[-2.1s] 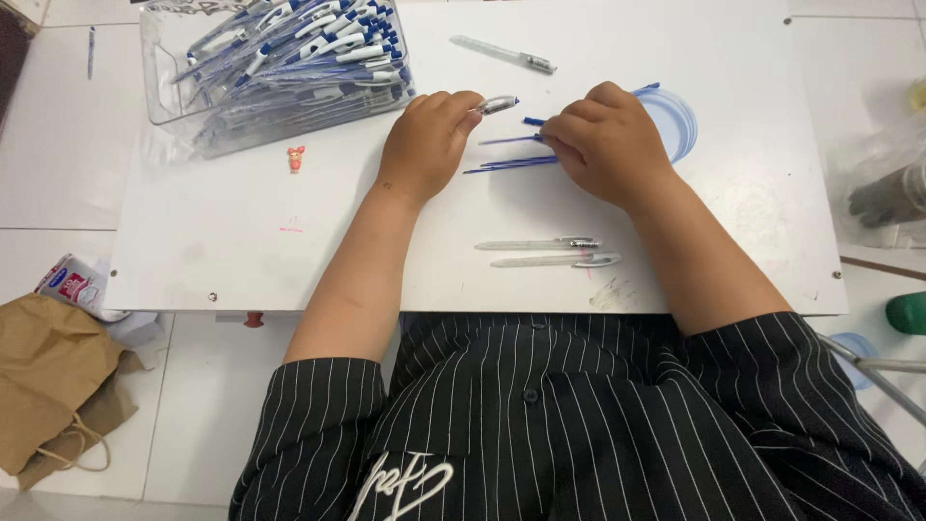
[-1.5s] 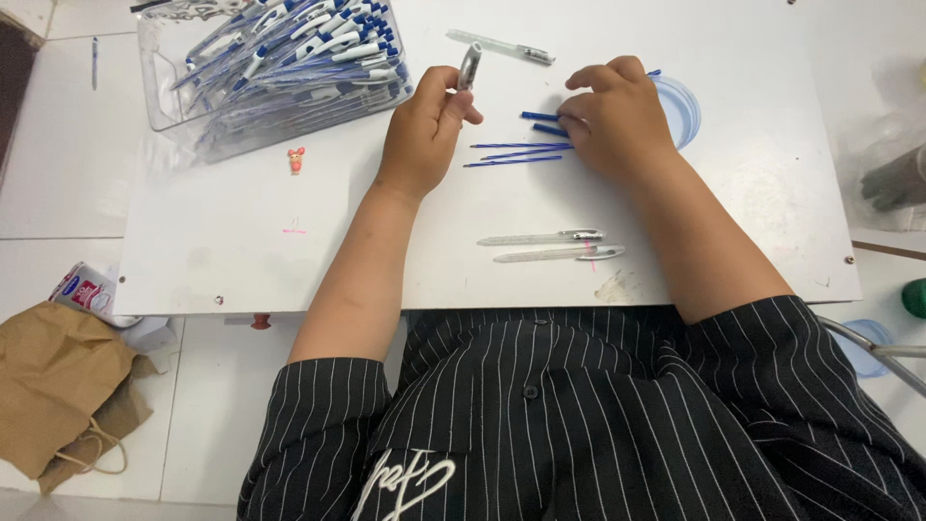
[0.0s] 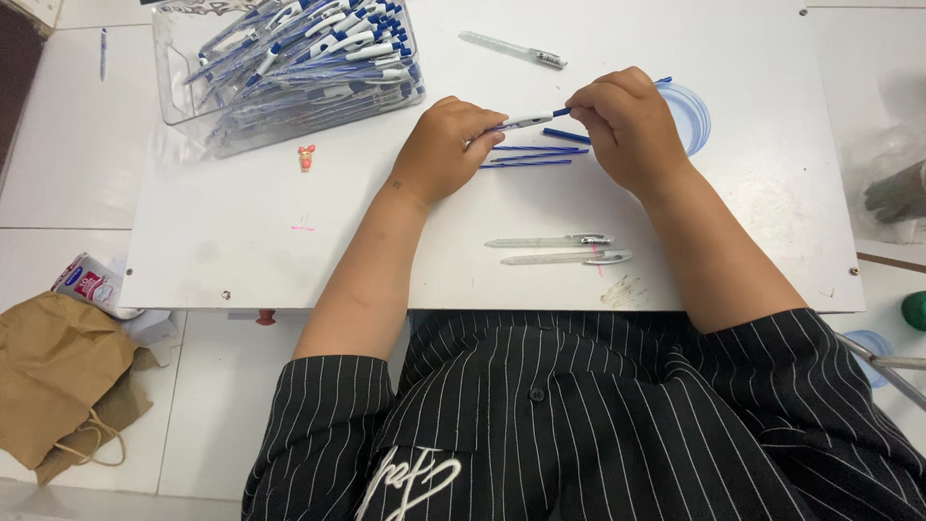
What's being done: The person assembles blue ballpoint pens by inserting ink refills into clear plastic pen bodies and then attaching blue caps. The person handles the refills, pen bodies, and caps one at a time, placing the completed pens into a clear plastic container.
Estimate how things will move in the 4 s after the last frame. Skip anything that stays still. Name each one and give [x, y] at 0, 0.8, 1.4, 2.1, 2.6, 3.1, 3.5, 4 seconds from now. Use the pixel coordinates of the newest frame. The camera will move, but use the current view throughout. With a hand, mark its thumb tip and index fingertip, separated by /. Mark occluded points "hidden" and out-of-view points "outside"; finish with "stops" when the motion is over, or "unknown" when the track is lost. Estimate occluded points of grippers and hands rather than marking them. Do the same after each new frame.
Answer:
clear pen body with white clip: [509, 126] [518, 125] [523, 128] [534, 115] [321, 26] hidden hidden hidden
clear pen body with white clip: [548, 242] [548, 242] [548, 242] [548, 242] [548, 242] [548, 242] [562, 239] [539, 199]
clear pen body with white clip: [566, 259] [566, 259] [566, 259] [566, 259] [566, 259] [566, 259] [574, 247] [542, 207]
blue pen cap: [563, 111] [567, 115] [571, 117] [589, 97] hidden hidden hidden hidden
left hand: [499, 135]/[508, 120] [504, 134]/[514, 125] [507, 135]/[514, 123] [495, 129]/[506, 121] [295, 39]/[309, 24] [364, 53]/[370, 31] [545, 253]/[536, 238] [505, 200]/[502, 209]
right hand: [583, 105]/[571, 107] [577, 117]/[573, 117] [585, 112]/[581, 127] [602, 105]/[596, 105] [695, 67]/[685, 61] [603, 151]/[602, 135] [652, 127]/[655, 113] [609, 127]/[610, 114]

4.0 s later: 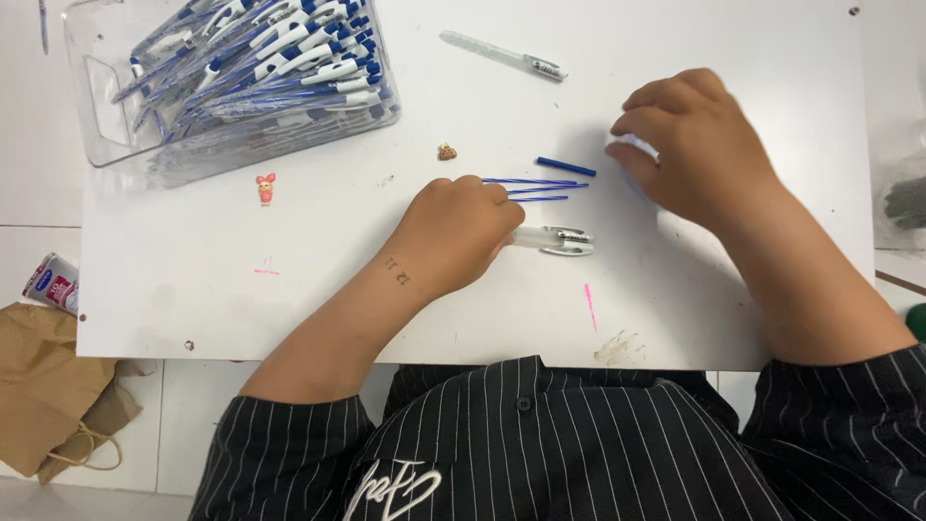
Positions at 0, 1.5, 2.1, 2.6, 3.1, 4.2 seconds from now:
clear pen body with white clip: [532, 232] [484, 122] [484, 130] [486, 136] [487, 138] [503, 140]
clear pen body with white clip: [535, 243] [516, 232] stops
thin blue ink refill: [524, 181] [501, 193] [527, 179] [587, 98] [598, 95] [494, 144]
left hand: [495, 230]/[492, 239] [448, 149]/[460, 152] [440, 158]/[460, 153] [435, 160]/[459, 152] [434, 161]/[457, 154] [455, 163]/[471, 161]
right hand: [614, 148]/[616, 132] [539, 195]/[535, 186] [547, 175]/[550, 173] [628, 91]/[617, 96] [645, 82]/[626, 94] [567, 170]/[565, 156]

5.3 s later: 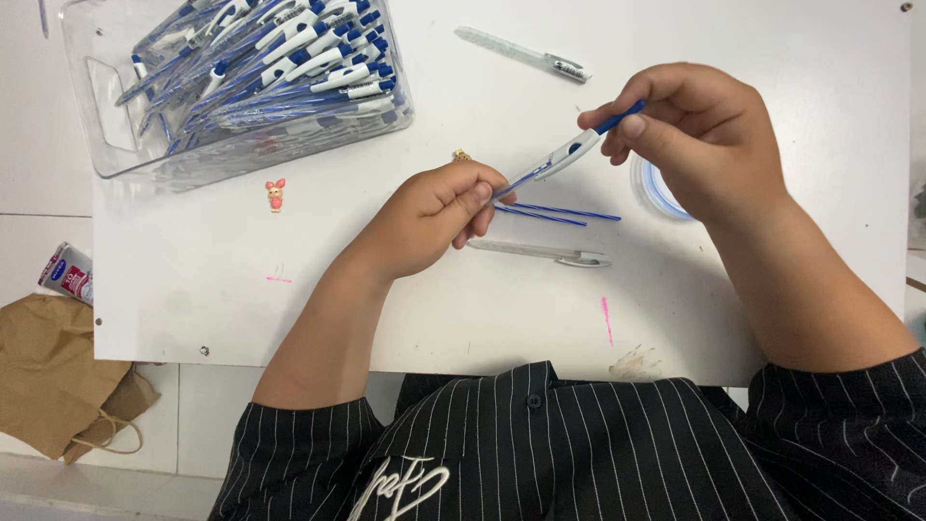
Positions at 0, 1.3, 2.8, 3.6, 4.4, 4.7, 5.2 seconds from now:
clear pen body with white clip: [521, 54] [521, 54] [521, 54] [521, 159] [498, 161] [501, 160] [506, 162]
thin blue ink refill: [563, 211] [563, 211] [563, 211] [563, 211] [598, 156] [613, 148] [612, 150]
blue pen cap: [619, 117] [602, 132] hidden hidden hidden hidden hidden
left hand: [485, 191]/[510, 205] [498, 194]/[520, 221] [421, 110]/[431, 102] [479, 160]/[508, 154] [470, 172]/[488, 159] [472, 172]/[491, 160] [478, 172]/[497, 161]
right hand: [622, 124]/[622, 113] [616, 125]/[605, 136] [618, 112]/[617, 96] [593, 206]/[594, 180] [670, 159]/[669, 158] [690, 149]/[685, 148] [677, 157]/[668, 154]

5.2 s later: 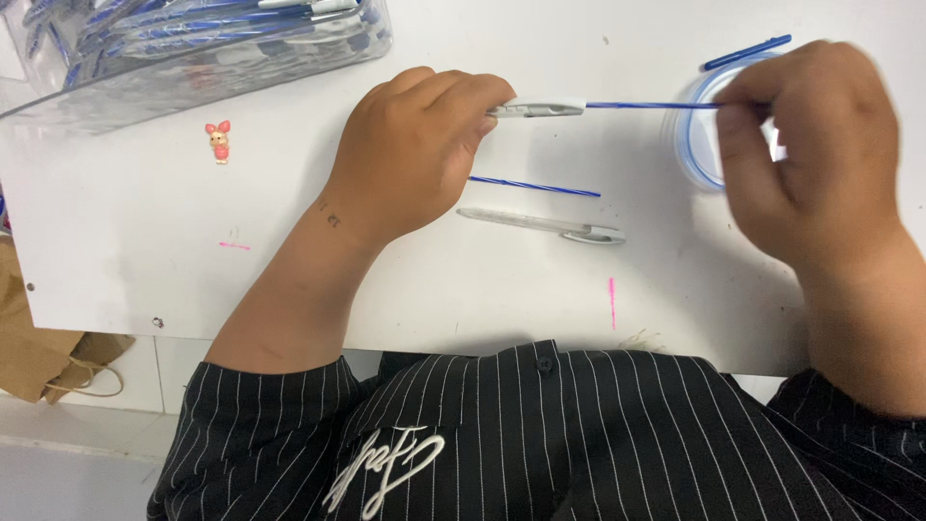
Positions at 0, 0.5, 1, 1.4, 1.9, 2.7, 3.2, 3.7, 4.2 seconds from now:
clear pen body with white clip: [512, 109] [514, 107] [512, 112] [482, 130] [492, 149] [505, 153] [505, 154] [535, 124] [540, 120]
thin blue ink refill: [658, 104] [506, 108] [503, 111] hidden hidden hidden hidden hidden hidden
blue pen cap: [747, 52] [747, 56] [755, 27] [592, 102] [556, 145] [648, 150] [649, 151] [637, 101] [631, 105]
left hand: [475, 119]/[501, 106] [492, 123]/[504, 101] [495, 128]/[507, 110] [521, 152]/[518, 118] [528, 157]/[520, 171] [476, 139]/[519, 117] [465, 136]/[516, 112] [496, 136]/[520, 112] [493, 136]/[521, 112]
right hand: [731, 111]/[721, 106] [811, 32]/[784, 16] [789, 44]/[780, 18] [581, 157]/[582, 144] [527, 186]/[536, 189] [652, 154]/[621, 133] [647, 154]/[615, 135] [643, 102]/[630, 88] [621, 119]/[612, 74]

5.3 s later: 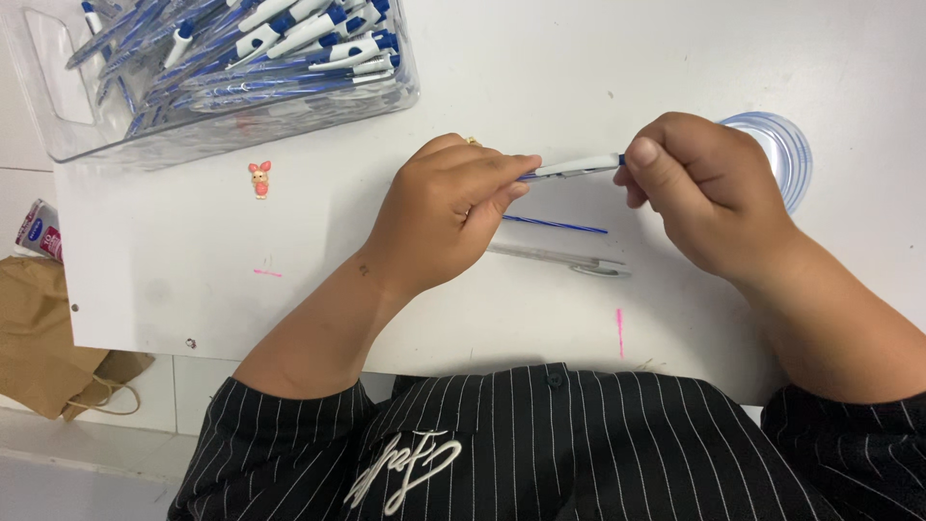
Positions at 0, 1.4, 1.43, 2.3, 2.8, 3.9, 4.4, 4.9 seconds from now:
clear pen body with white clip: [558, 259] [558, 259] [558, 259] [584, 212] [583, 197] [572, 215] [567, 223] [558, 211]
clear pen body with white clip: [550, 171] [552, 127] [552, 127] [552, 127] [552, 127] outside [269, 24] hidden
thin blue ink refill: [550, 223] [570, 215] [580, 204] [682, 211] [562, 197] [549, 220] [547, 226] [546, 212]
blue pen cap: [624, 159] [637, 132] [637, 132] [637, 132] [637, 132] hidden hidden hidden
left hand: [517, 183]/[537, 166] [554, 227]/[547, 212] [557, 235]/[550, 208] [537, 205]/[542, 211] [544, 200]/[555, 200] [551, 203]/[538, 215] [551, 221]/[552, 202] [536, 203]/[528, 205]
right hand: [639, 145]/[632, 181] [613, 226]/[598, 213] [629, 225]/[608, 206] [717, 220]/[717, 208] [837, 72]/outside outside [336, 23]/outside [644, 31]/[644, 23]

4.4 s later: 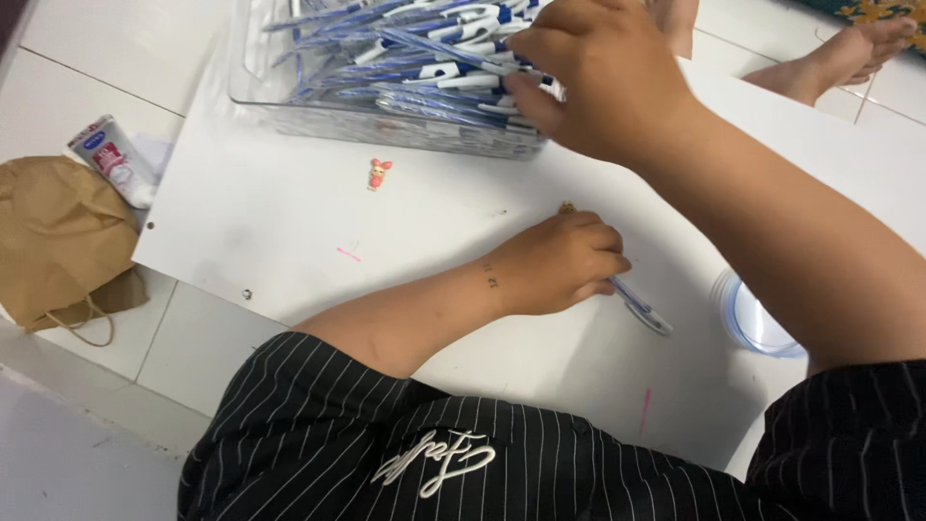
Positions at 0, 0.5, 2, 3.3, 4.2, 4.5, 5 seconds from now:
clear pen body with white clip: [628, 295] [630, 282] [655, 283] [657, 270] [672, 253] [669, 258] [673, 274]
thin blue ink refill: [624, 291] [626, 280] [651, 282] [654, 270] [671, 254] [666, 259] [676, 276]
left hand: [613, 290]/[618, 273] [611, 269]/[604, 269] [640, 280]/[639, 274] [634, 252]/[641, 253] [652, 236]/[657, 248] [654, 247]/[666, 260] [653, 259]/[669, 269]
right hand: [517, 72]/[523, 52] [753, 163]/[756, 157] [682, 306]/[688, 281] [711, 290]/[708, 279] [714, 279]/[710, 264] [700, 276]/[702, 255] [722, 288]/[711, 267]

